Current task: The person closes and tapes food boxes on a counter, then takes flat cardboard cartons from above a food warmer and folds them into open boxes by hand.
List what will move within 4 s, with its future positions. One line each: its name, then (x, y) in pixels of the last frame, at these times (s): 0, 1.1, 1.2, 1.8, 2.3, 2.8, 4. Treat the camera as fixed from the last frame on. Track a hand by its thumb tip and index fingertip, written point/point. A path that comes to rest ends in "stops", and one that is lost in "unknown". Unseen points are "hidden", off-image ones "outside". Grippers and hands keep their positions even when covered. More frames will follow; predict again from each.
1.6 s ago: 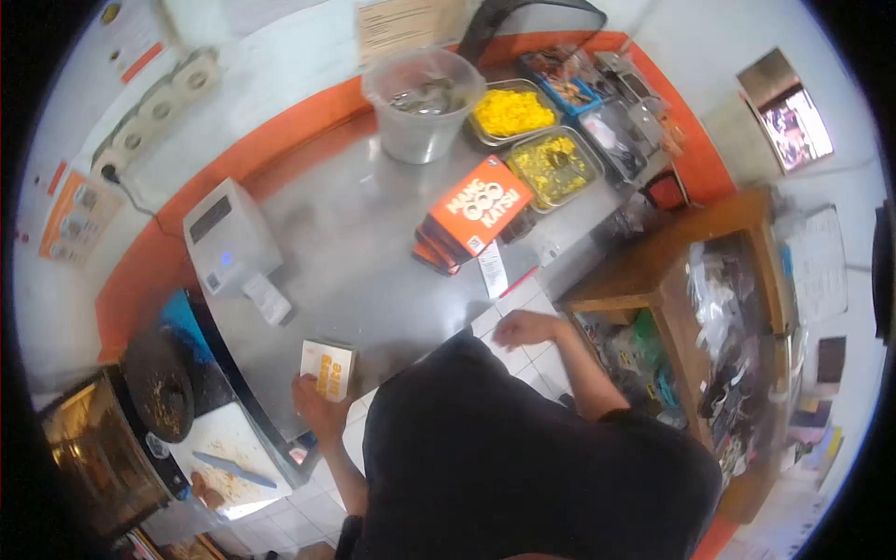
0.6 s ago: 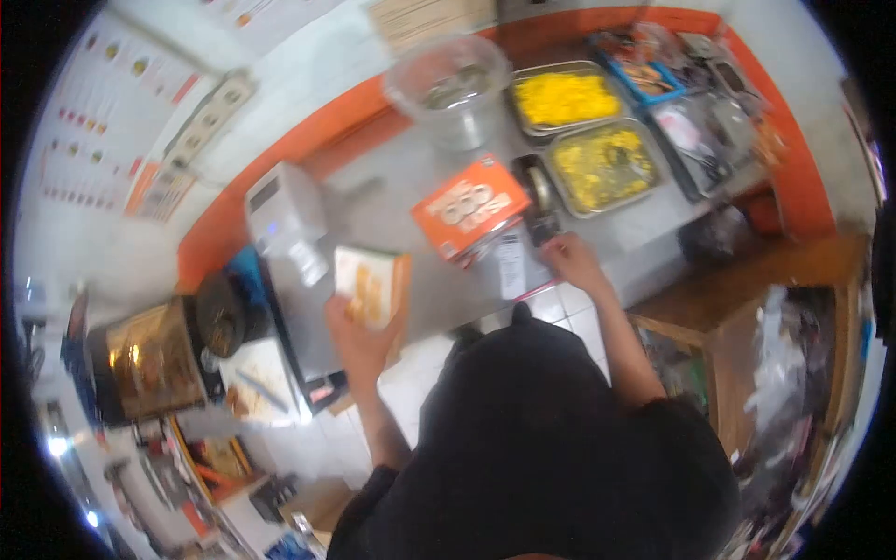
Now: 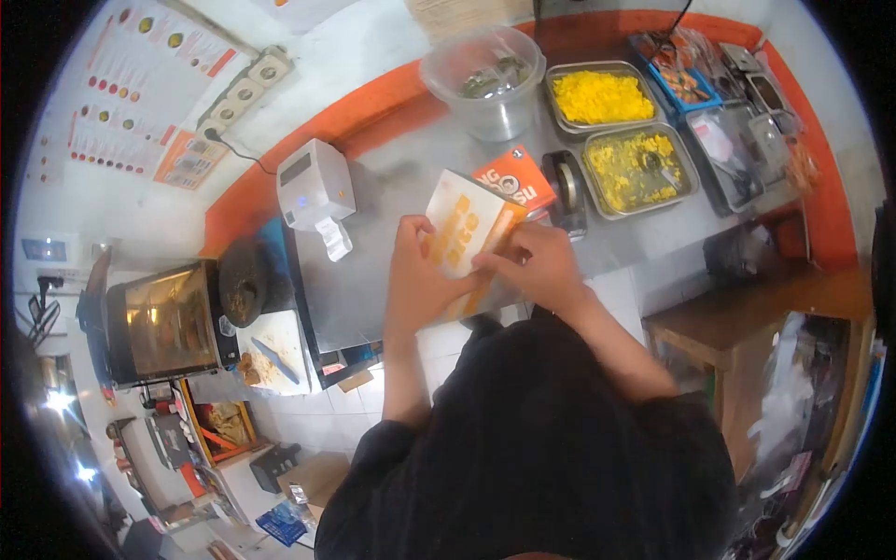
white and yellow food box: (469, 228) (506, 174) (506, 173) (478, 185) (489, 171) (507, 173) (489, 175)
white paper receipt: hidden (530, 258) (526, 255) (518, 164) (503, 186) (502, 192) (497, 185)
left hand: (486, 272)/(441, 232) (510, 216)/(497, 172) (507, 217)/(496, 173) (485, 180)/(464, 145) (507, 206)/(494, 159) (515, 211)/(495, 164) (516, 216)/(490, 166)
right hand: (485, 257)/(514, 259) (530, 260)/(545, 263) (528, 256)/(538, 261) (540, 189)/(539, 170) (522, 183)/(505, 168) (570, 219)/(571, 220) (505, 167)/(535, 160)

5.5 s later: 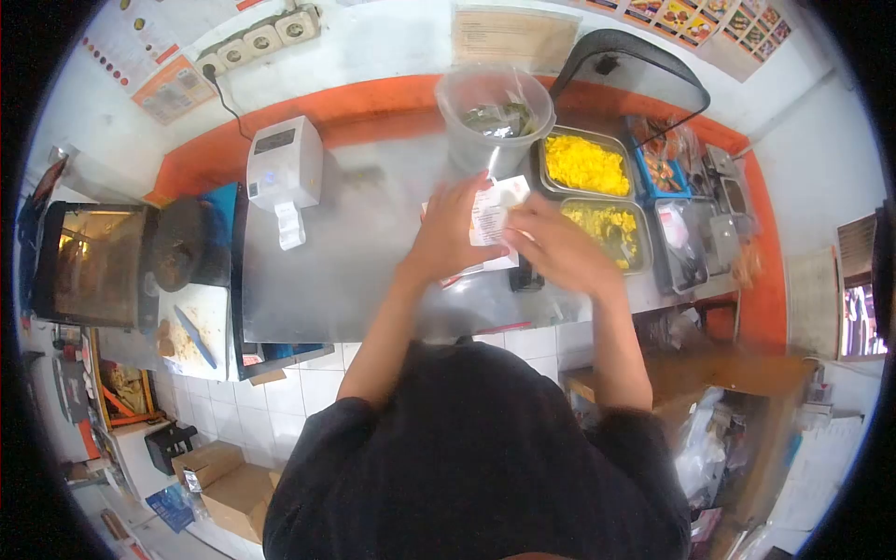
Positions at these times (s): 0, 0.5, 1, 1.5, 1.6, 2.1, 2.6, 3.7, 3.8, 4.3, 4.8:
white and yellow food box: (483, 217) (468, 219) (454, 202) (482, 224) (486, 230) (418, 201) (355, 141) stops
stack of orange-topped Mang Katsu boxes: hidden hidden hidden (433, 255) (435, 258) (386, 233) (365, 180) stops
white paper receipt: (490, 221) (493, 225) (493, 232) (507, 235) (512, 241) (450, 218) (388, 152) hidden hidden hidden hidden
left hand: (503, 252)/(486, 176) (500, 254)/(469, 164) (502, 250)/(463, 159) (407, 251)/(415, 256) (417, 259)/(430, 267) (372, 212)/(394, 213) (321, 182)/(334, 188) (254, 473)/(255, 468) (226, 484)/(228, 478) (146, 466)/(148, 463) (109, 435)/(108, 430)
right hand: (514, 237)/(514, 235) (499, 212)/(530, 213) (480, 223)/(493, 212) (537, 198)/(517, 207) (534, 202)/(514, 208) (469, 186)/(456, 193) (429, 190)/(430, 189) (307, 415)/(313, 413) (283, 432)/(288, 427) (199, 399)/(201, 391) (118, 393)/(119, 386)

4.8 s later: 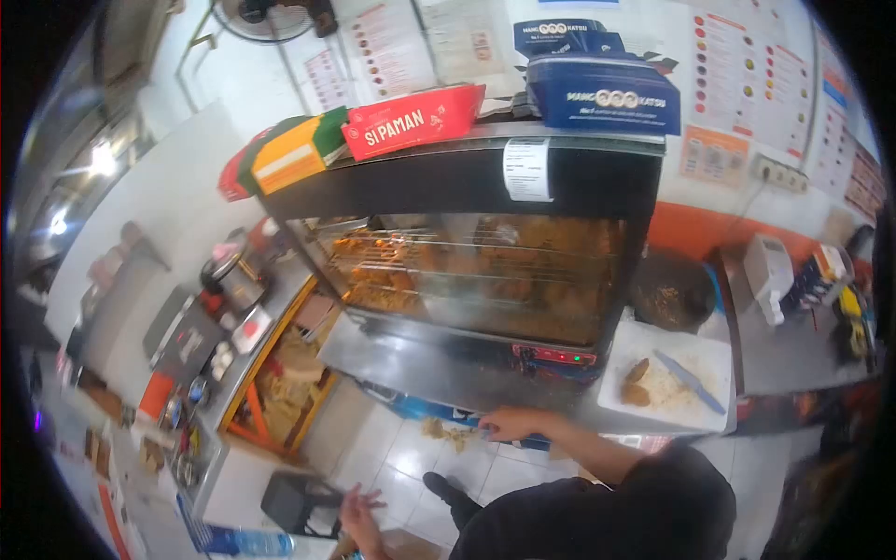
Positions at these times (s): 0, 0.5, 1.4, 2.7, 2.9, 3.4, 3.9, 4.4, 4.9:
red and green carton, white inside: hidden hidden (284, 158) (170, 137) (177, 172) (268, 399) (264, 434) (312, 407) (366, 424)
red and green carton, white inside: hidden hidden hidden hidden hidden (418, 441) (457, 415) (485, 391) (465, 375)
left hand: (360, 497)/(355, 485) (225, 129)/(232, 114) (271, 127)/(279, 132) (153, 245)/(136, 244) (161, 287)/(143, 273) (226, 384)/(235, 368) (228, 442)/(233, 438) (286, 433)/(290, 416) (332, 416)/(340, 398)
right hand: (486, 440)/(480, 428) (377, 398)/(385, 389) (380, 449)/(397, 445) (134, 261)/(145, 226) (140, 297)/(147, 268) (360, 499)/(395, 495) (464, 455)/(465, 455) (481, 432)/(500, 434) (384, 411)/(389, 397)

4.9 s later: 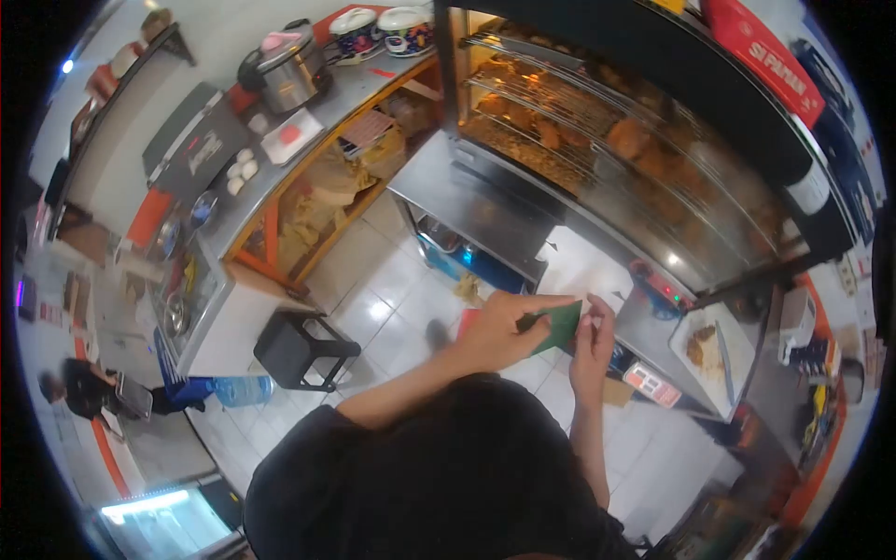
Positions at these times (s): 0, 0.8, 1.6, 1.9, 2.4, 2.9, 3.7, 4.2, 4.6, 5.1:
red and green carton, white inside: (553, 325) (564, 299) (592, 279) (620, 274) (667, 322) stops
red and green carton, white inside: (584, 270) (584, 270) (584, 270) (584, 270) (584, 270) (617, 287) (605, 275) (592, 279) stops
red and green carton, white inside: hidden hidden hidden hidden hidden hidden (686, 289) (729, 282) (753, 410) (739, 494)
left hand: (548, 320)/(571, 298) (498, 275)/(510, 266) (628, 248)/(625, 243) (673, 308)/(677, 298) (652, 358)/(667, 346) (597, 339)/(596, 328) (641, 310)/(633, 294) (634, 330)/(635, 298) (679, 414)/(682, 390) (676, 481)/(682, 468)
right hand: (588, 315)/(589, 297) (601, 324)/(611, 298) (619, 303)/(627, 270) (659, 311)/(678, 295) (653, 363)/(653, 355) (644, 354)/(637, 352) (611, 327)/(596, 320) (645, 339)/(647, 314) (705, 391)/(706, 370) (665, 500)/(678, 467)

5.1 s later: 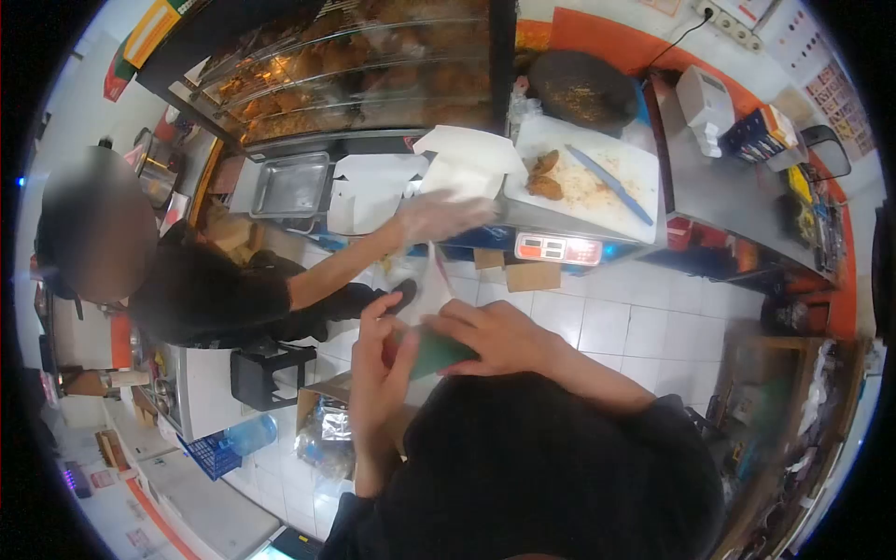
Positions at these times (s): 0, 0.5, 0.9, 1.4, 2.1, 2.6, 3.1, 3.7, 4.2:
red and green carton, white inside: (372, 192) (372, 192) (372, 192) (372, 192) (372, 192) (362, 207) (366, 288) (398, 263) (611, 159)
red and green carton, white inside: (431, 333) (448, 377) (474, 397) (541, 308) (630, 203) (426, 189) (347, 172) (361, 169) (361, 169)
left hand: (407, 338)/(399, 317) (416, 396)/(430, 370) (455, 357)/(475, 341) (587, 346)/(591, 338) (444, 225)/(428, 202) (377, 230)/(377, 234) (349, 300)/(353, 312) (395, 307)/(393, 308) (583, 254)/(567, 232)
right hand: (449, 372)/(431, 320) (495, 338)/(487, 319) (487, 441)/(485, 413) (572, 347)/(620, 293) (655, 234)/(646, 221) (456, 206)/(441, 203) (372, 199)/(375, 197) (427, 275)/(430, 271) (629, 250)/(636, 219)

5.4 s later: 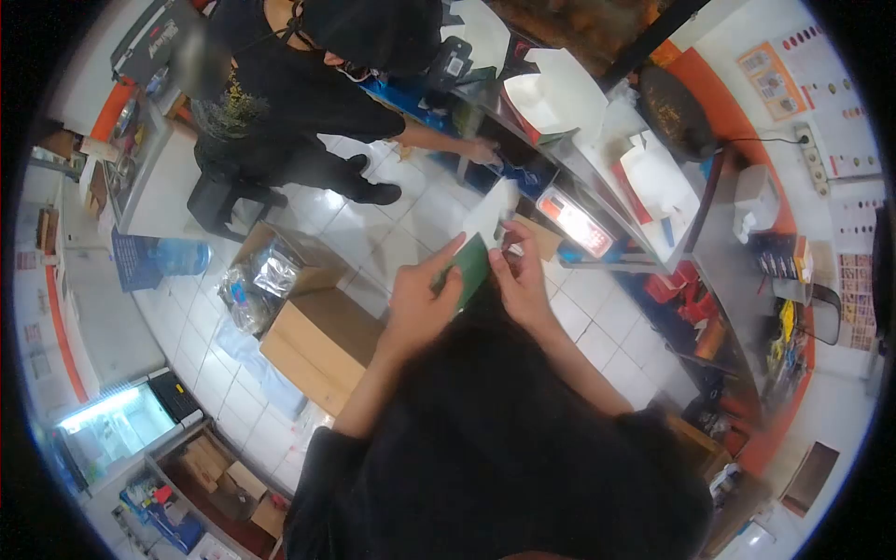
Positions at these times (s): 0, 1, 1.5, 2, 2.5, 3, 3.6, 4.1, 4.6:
red and green carton, white inside: (476, 252) (374, 311) (454, 158) (476, 62) outside (402, 7) (413, 3) (427, 13) outside
left hand: (452, 270)/(460, 240) (355, 287)/(351, 252) (397, 165)/(412, 164) (439, 67)/(455, 71) (400, 28)/(408, 27) (369, 31)/(372, 31) (438, 37)/(438, 33) (451, 50)/(443, 30) (584, 136)/(591, 129)
right hand: (499, 249)/(501, 230) (398, 343)/(378, 282) (506, 139)/(488, 148) (479, 124)/(479, 85) (477, 74)/(488, 59) (524, 116)/(541, 121) (517, 130)/(536, 127) (574, 147)/(581, 145) (651, 238)/(648, 238)

